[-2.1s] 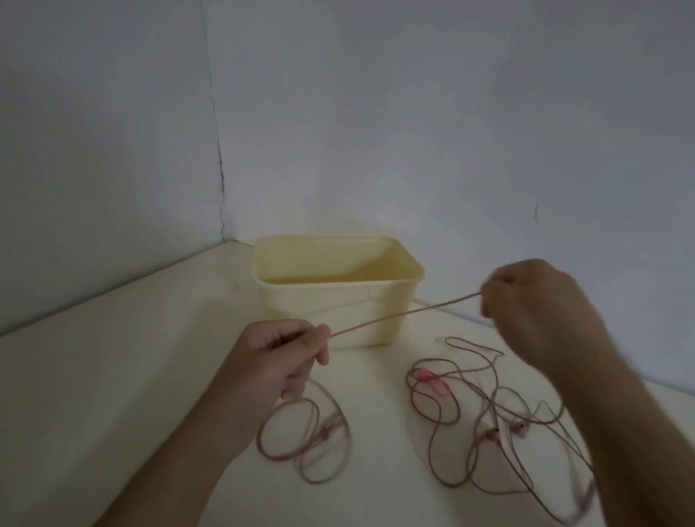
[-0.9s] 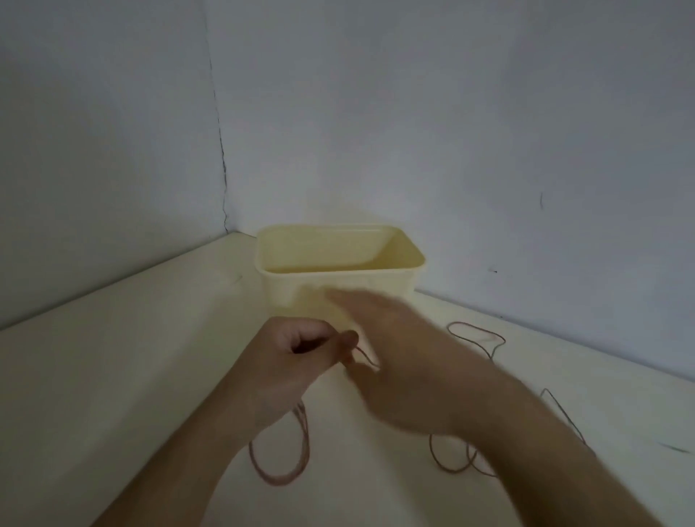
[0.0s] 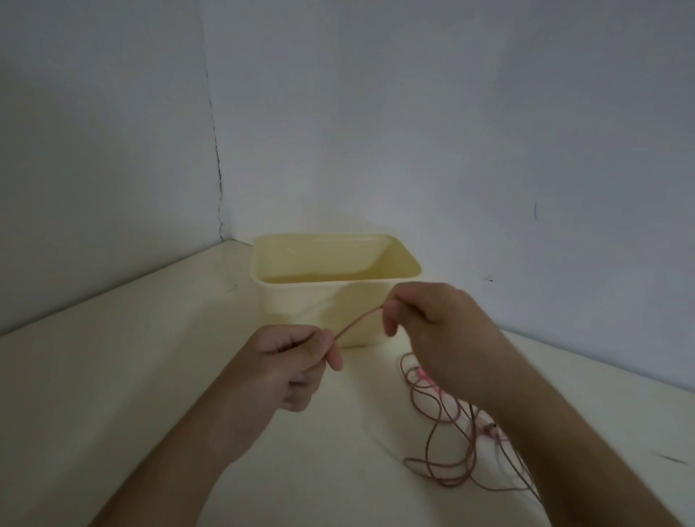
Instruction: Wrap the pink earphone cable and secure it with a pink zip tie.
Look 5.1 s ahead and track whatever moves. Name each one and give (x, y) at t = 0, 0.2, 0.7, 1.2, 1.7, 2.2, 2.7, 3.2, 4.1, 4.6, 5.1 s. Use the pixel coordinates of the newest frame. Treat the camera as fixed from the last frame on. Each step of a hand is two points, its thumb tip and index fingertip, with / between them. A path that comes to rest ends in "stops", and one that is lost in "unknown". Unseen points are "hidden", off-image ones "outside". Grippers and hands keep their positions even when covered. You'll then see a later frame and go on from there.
pink earphone cable: (445, 424) (442, 423) (472, 388) (486, 379) (452, 445) (471, 385) (349, 374) (323, 331) (328, 323) (322, 318) (340, 332)
left hand: (339, 338)/(335, 372) (337, 350)/(344, 368) (307, 325)/(322, 311) (333, 362)/(358, 373) (344, 357)/(366, 366) (303, 321)/(318, 306) (347, 344)/(368, 367) (306, 324)/(334, 308) (317, 338)/(337, 302) (324, 333)/(333, 301) (343, 346)/(361, 338)
right hand: (401, 307)/(395, 333) (404, 303)/(397, 329) (342, 372)/(329, 392) (335, 352)/(356, 366) (351, 324)/(374, 348) (322, 378)/(327, 398) (354, 319)/(371, 342) (338, 351)/(337, 377) (344, 320)/(344, 383) (339, 330)/(339, 389) (335, 369)/(350, 393)

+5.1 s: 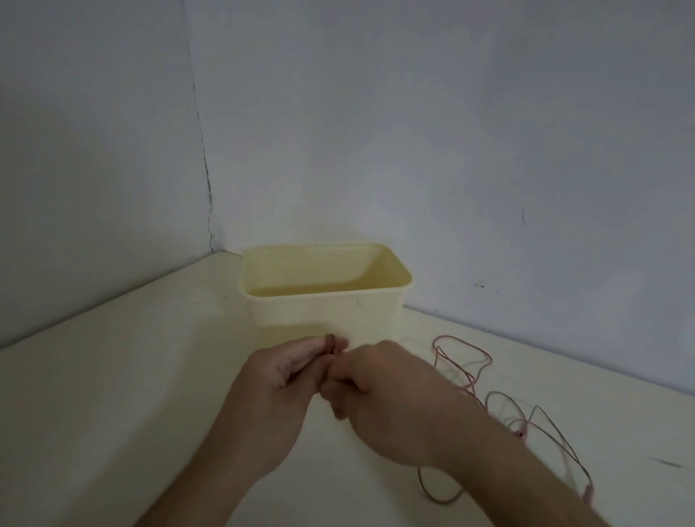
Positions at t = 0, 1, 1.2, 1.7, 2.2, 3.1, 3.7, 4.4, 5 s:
pink earphone cable: (330, 346) (316, 344) (321, 389) (315, 336) (296, 326) (328, 395) (330, 398) (303, 359) (300, 331)
left hand: (333, 359)/(351, 350) (310, 345)/(333, 339) (322, 346)/(345, 380) (312, 336)/(330, 345) (279, 317)/(303, 305) (327, 347)/(338, 391) (321, 340)/(344, 389) (293, 331)/(327, 347) (275, 323)/(324, 322)
right hand: (326, 383)/(340, 408) (320, 374)/(333, 397) (336, 346)/(356, 364) (326, 362)/(336, 380) (319, 379)/(331, 398) (347, 340)/(363, 366) (359, 326)/(365, 356) (344, 348)/(351, 377) (339, 358)/(347, 392)

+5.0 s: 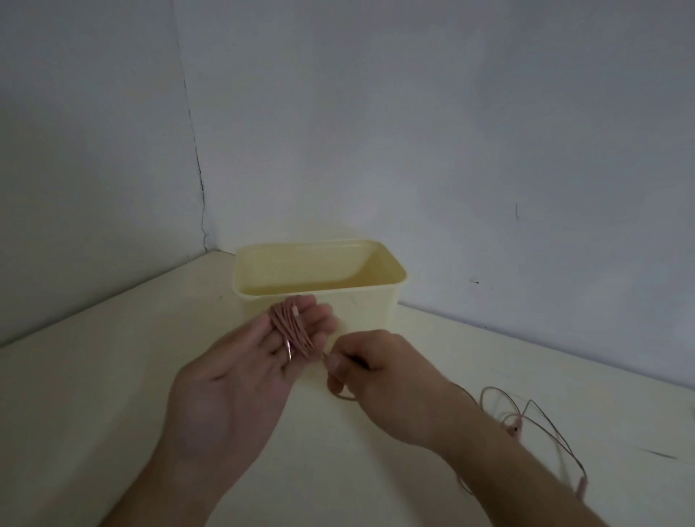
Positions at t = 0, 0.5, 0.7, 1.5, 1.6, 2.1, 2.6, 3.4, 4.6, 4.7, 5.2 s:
pink earphone cable: (293, 329) (324, 392) (316, 409) (312, 377) (297, 330) (299, 332) (313, 389) (295, 342) (311, 399) (311, 398) (301, 387)
left hand: (268, 322)/(318, 320) (328, 339)/(342, 392) (331, 348)/(317, 429) (301, 332)/(343, 367) (267, 320)/(315, 313) (276, 322)/(324, 316) (312, 336)/(338, 381) (288, 329)/(323, 327) (320, 338)/(338, 396) (319, 335)/(327, 393) (309, 331)/(305, 386)
right hand: (333, 355)/(341, 390) (363, 327)/(349, 341) (379, 343)/(371, 345) (341, 342)/(351, 371) (334, 361)/(339, 391) (334, 363)/(335, 390) (336, 344)/(346, 371) (336, 352)/(337, 379) (330, 361)/(333, 382) (328, 358)/(327, 367) (324, 351)/(297, 377)

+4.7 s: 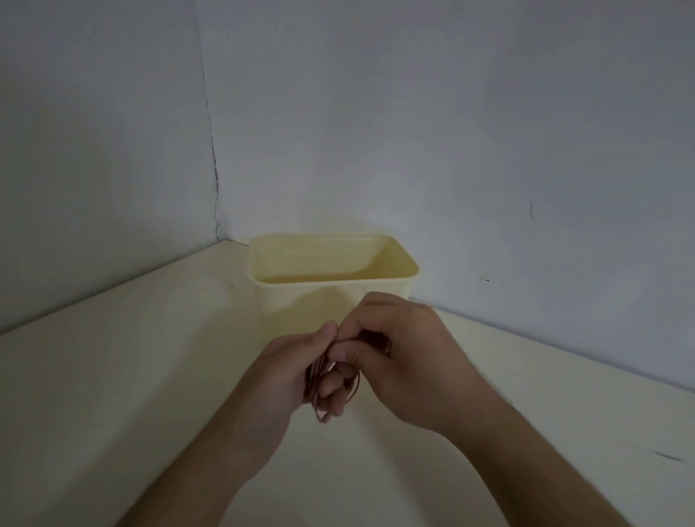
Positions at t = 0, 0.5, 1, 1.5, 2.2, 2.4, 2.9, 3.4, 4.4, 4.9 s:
pink earphone cable: (326, 384) (315, 373) (323, 379) (307, 343) (277, 333) (291, 341) (306, 356) (306, 355) (310, 361) (314, 355)
pink zip tie: (325, 407) (325, 407) (325, 407) (325, 407) (324, 383) (336, 354) (351, 339) (356, 293) (304, 352) (331, 354)
left hand: (335, 323)/(341, 380) (325, 320)/(318, 372) (326, 325)/(319, 361) (314, 317)/(313, 336) (281, 303)/(290, 321) (295, 315)/(297, 332) (314, 331)/(312, 349) (310, 329)/(313, 346) (313, 331)/(316, 350) (323, 331)/(329, 349)
right hand: (342, 346)/(342, 355) (339, 340)/(312, 363) (344, 349)/(333, 347) (341, 372)/(327, 340) (335, 392)/(328, 381) (346, 359)/(341, 355) (360, 340)/(360, 338) (367, 293)/(369, 309) (331, 356)/(327, 358) (328, 353)/(332, 343)

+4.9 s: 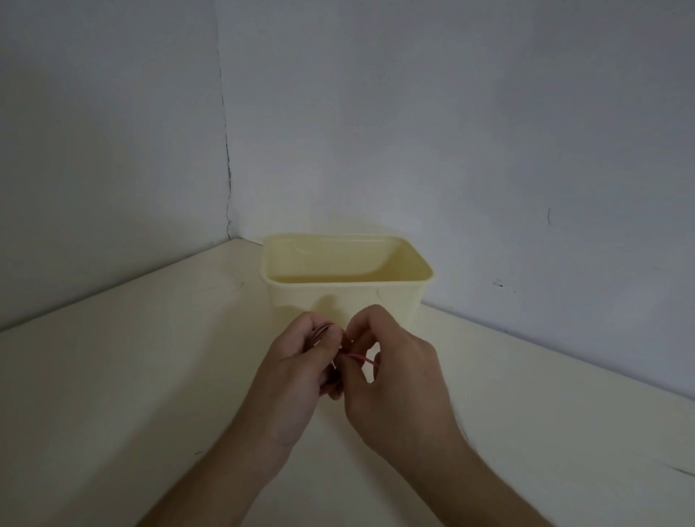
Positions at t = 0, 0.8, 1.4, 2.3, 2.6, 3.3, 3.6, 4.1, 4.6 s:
pink earphone cable: (328, 356) (346, 370) (349, 359) (332, 352) (327, 346) (329, 347) (329, 354) (331, 353) (336, 358)
pink zip tie: (358, 358) (374, 351) (388, 361) (355, 362) (356, 359) (383, 356) (393, 337) (393, 309) (388, 314)
left hand: (337, 332)/(343, 351) (353, 341)/(361, 356) (356, 343)/(363, 355) (342, 336)/(347, 353) (340, 336)/(346, 351) (339, 336)/(345, 362) (337, 334)/(343, 354) (344, 339)/(350, 329) (346, 340)/(360, 339)
right hand: (342, 355)/(346, 345) (358, 365)/(370, 373) (380, 333)/(371, 346) (370, 348)/(355, 365) (327, 374)/(334, 374) (344, 376)/(335, 381) (353, 351)/(360, 363) (361, 339)/(367, 350) (365, 336)/(371, 350)

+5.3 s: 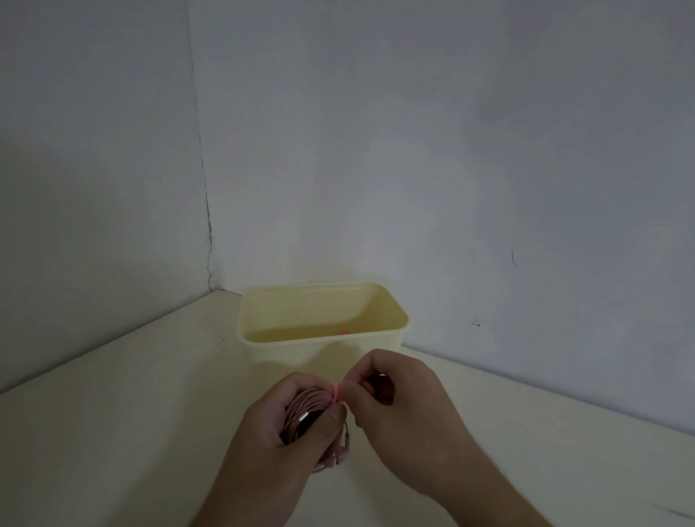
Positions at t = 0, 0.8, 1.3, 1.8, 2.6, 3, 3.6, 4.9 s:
pink earphone cable: (316, 426) (294, 415) (298, 418) (309, 422) (314, 431) (318, 429) (334, 438) (330, 445)
pink zip tie: (337, 392) (311, 375) (320, 381) (333, 387) (340, 392) (326, 385) (334, 394) (335, 393)
left hand: (343, 413)/(337, 405) (314, 388)/(312, 390) (330, 393)/(323, 394) (347, 402)/(337, 400) (345, 406)/(344, 398) (326, 393)/(327, 393) (332, 410)/(334, 400) (347, 398)/(328, 407)
right hand: (347, 389)/(349, 402) (313, 423)/(316, 421) (313, 428)/(307, 423) (322, 414)/(328, 428) (326, 411)/(332, 437) (342, 419)/(318, 432) (356, 387)/(345, 402) (346, 396)/(339, 396)

